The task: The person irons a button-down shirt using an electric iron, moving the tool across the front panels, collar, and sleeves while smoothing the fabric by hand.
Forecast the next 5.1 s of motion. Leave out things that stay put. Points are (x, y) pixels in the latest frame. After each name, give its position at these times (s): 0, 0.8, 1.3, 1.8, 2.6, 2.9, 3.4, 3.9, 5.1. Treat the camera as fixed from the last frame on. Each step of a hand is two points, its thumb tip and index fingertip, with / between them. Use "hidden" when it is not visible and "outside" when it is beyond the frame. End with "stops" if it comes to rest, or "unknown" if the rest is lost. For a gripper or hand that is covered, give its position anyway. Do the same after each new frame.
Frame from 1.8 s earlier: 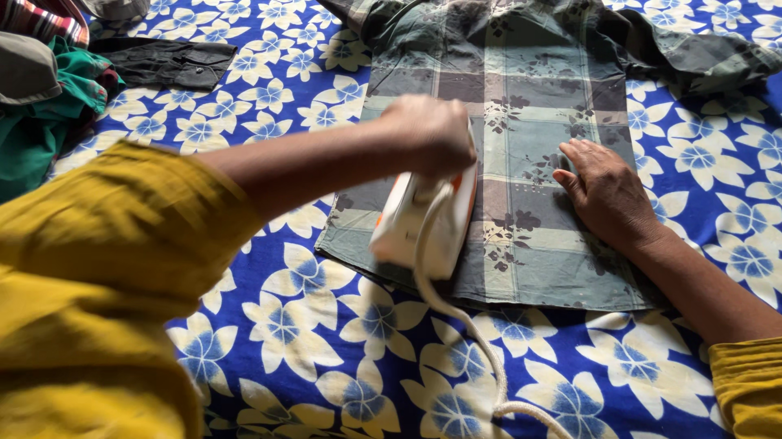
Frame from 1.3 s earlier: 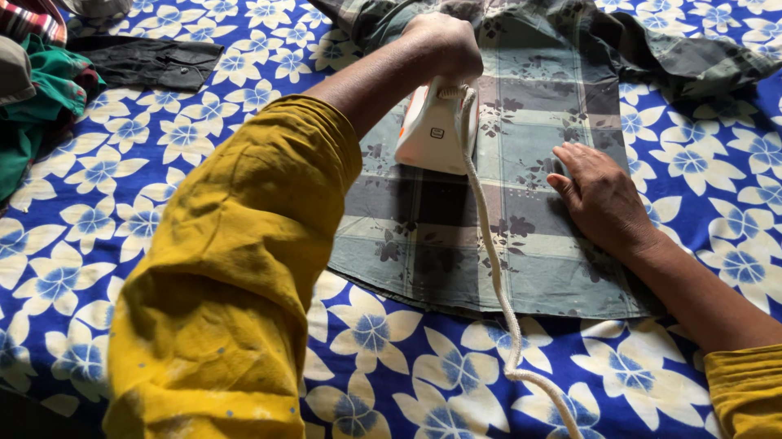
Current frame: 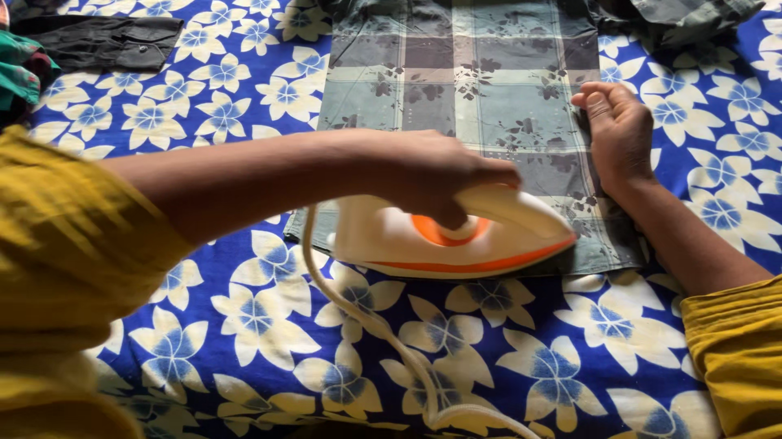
white and orange electric iron: (446, 234) (466, 237) (468, 236) (375, 239) (369, 220) (415, 221) (363, 198) (431, 120) (453, 165)
left hand: (455, 229)/(516, 193) (476, 235)/(534, 209) (483, 226)/(536, 200) (383, 234)/(441, 198) (380, 212)/(432, 170) (422, 216)/(476, 188) (392, 174)/(387, 143) (447, 25)/(420, 8) (376, 79)/(371, 58)
right hand: (592, 92)/(582, 89) (607, 87)/(590, 85) (607, 88)/(591, 87) (609, 86)/(592, 86) (619, 83)/(597, 83) (613, 87)/(595, 84) (610, 87)/(591, 87) (593, 93)/(596, 79) (432, 125)/(460, 91)

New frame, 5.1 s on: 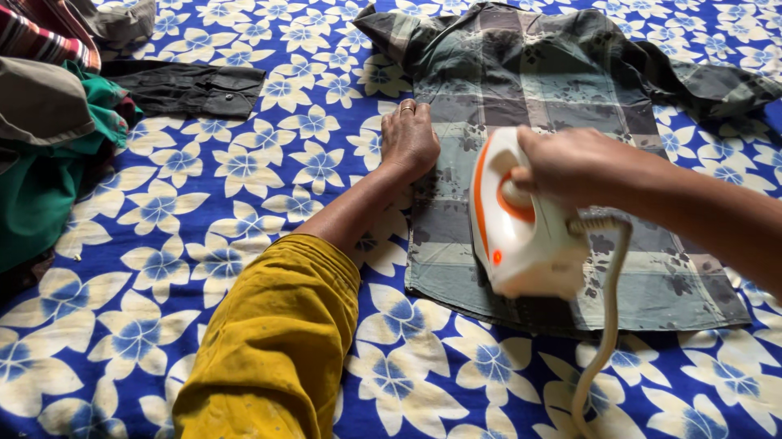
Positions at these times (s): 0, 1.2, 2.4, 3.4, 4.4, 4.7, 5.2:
white and orange electric iron: (523, 213) (500, 151) (516, 212) (506, 132) (533, 298) (491, 291) (448, 252)
left hand: (430, 128)/(425, 110) (408, 99)/(422, 79) (401, 93)/(422, 75) (406, 93)/(426, 75) (452, 124)/(449, 98) (446, 147)/(451, 119) (416, 146)/(421, 124)
right hand: (509, 176)/(528, 146) (493, 126)/(484, 85) (496, 195)/(456, 140) (493, 107)/(485, 64) (508, 284)/(472, 223) (456, 277)/(407, 229) (435, 223)/(375, 198)

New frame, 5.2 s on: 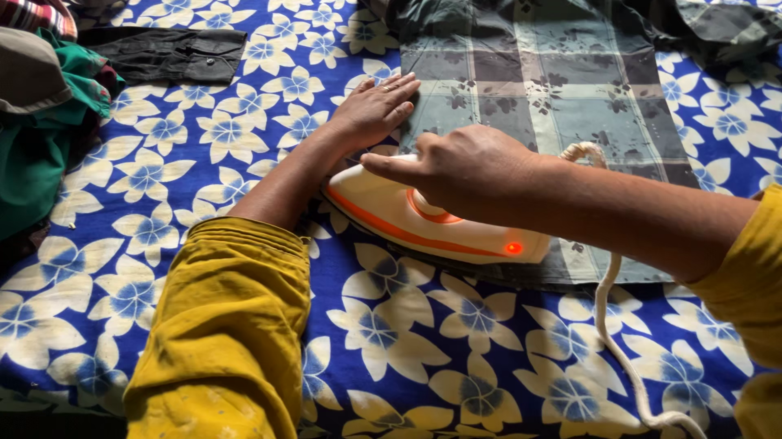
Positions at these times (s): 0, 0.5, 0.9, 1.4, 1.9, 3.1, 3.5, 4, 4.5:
white and orange electric iron: (437, 216) (467, 216) (544, 256) (656, 168) (665, 97) outside stops
grey-green plaid floral shirt: (535, 95) (535, 95) (535, 95) (535, 95) (535, 95) (521, 82) (522, 83) (507, 164) (499, 201)
left hand: (411, 106)/(417, 82) (406, 97)/(412, 77) (401, 100)/(404, 77) (424, 102)/(409, 71) (417, 113)/(407, 75) (384, 227)/(422, 193) (426, 217)/(435, 202) (401, 327)/(392, 321) (381, 376)/(418, 351)
right hand: (428, 186)/(365, 163) (451, 193)/(381, 165) (522, 230)/(451, 198) (660, 136)/(626, 91) (662, 68)/(644, 30) (649, 218)/(629, 190) (639, 220)/(628, 203) (688, 322)/(670, 310) (706, 338)/(708, 280)

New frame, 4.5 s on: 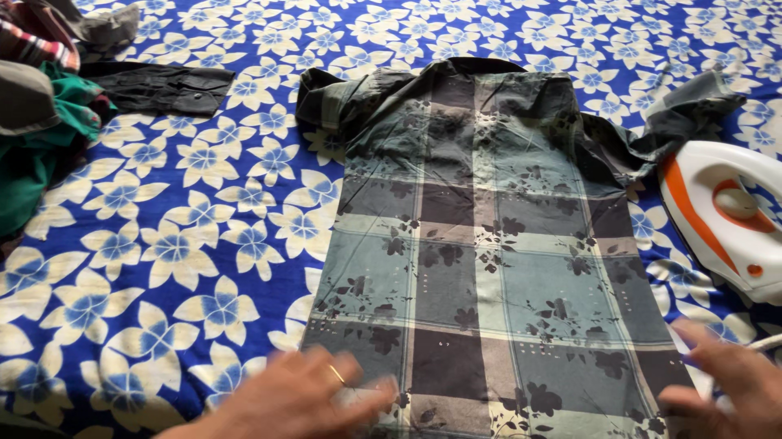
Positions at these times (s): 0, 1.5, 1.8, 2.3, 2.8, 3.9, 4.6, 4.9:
grey-green plaid floral shirt: (479, 244) (481, 271) (487, 263) (488, 252) (484, 252) (492, 245) stops
left hand: (342, 409)/(382, 387) (433, 133)/(421, 113) (398, 110)/(396, 113) (342, 98)/(339, 94) (319, 87)/(316, 77) (371, 121)/(360, 112) (455, 142)/(451, 120) (370, 108)/(366, 82)
right hand: (681, 396)/(683, 336) (507, 154)/(514, 128) (597, 125)/(595, 123) (645, 137)/(650, 133) (539, 144)/(539, 124) (397, 236)/(386, 183) (477, 162)/(480, 140) (572, 126)/(605, 107)

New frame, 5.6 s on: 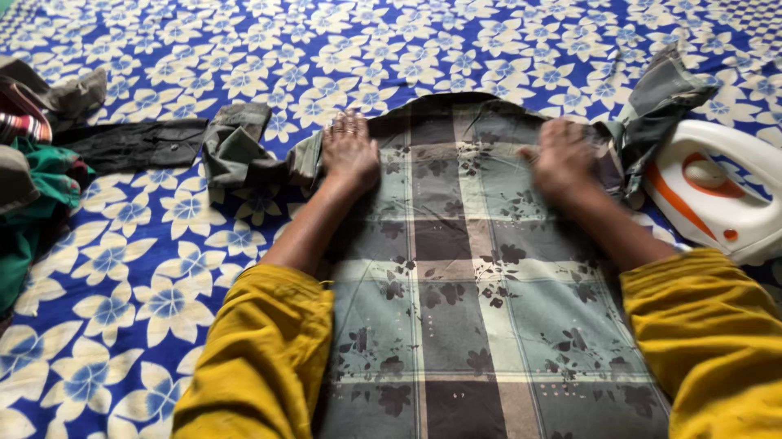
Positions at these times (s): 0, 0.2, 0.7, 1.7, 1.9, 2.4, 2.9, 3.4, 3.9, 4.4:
white and orange electric iron: (714, 190) (714, 190) (705, 191) (653, 271) (584, 191) (605, 189) (663, 246) (591, 146) (628, 275) (566, 155)
left hand: (379, 138)/(362, 110) (437, 167)/(425, 136) (562, 363)/(601, 339) (424, 177)/(412, 146) (420, 171)/(409, 142) stops
right hand: (520, 145)/(552, 117) (468, 243)/(479, 191) (687, 150)/(711, 117) (646, 238)/(636, 185) (571, 166)/(583, 139) (591, 162)/(602, 141) (657, 211)/(659, 177) (592, 119)/(596, 92) (623, 245)/(612, 190) (556, 129)/(565, 103)

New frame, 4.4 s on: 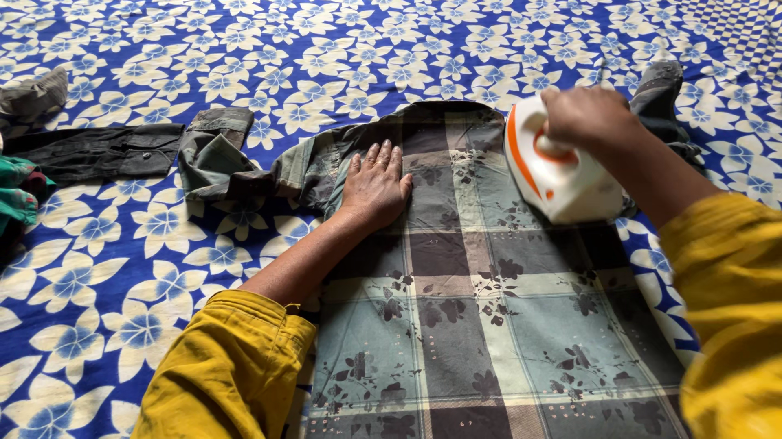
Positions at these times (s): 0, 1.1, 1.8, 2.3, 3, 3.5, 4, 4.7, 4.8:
white and orange electric iron: (560, 162) (554, 206) (539, 223) (596, 309) (556, 163) (541, 179) (538, 174) (536, 144) (534, 145)
right hand: (546, 135)/(554, 109) (548, 160)/(529, 127) (537, 183)/(508, 146) (589, 283)/(551, 225) (543, 135)/(550, 102) (528, 140)/(554, 137) (526, 133)/(550, 132) (536, 93)/(541, 87) (531, 95)/(534, 88)

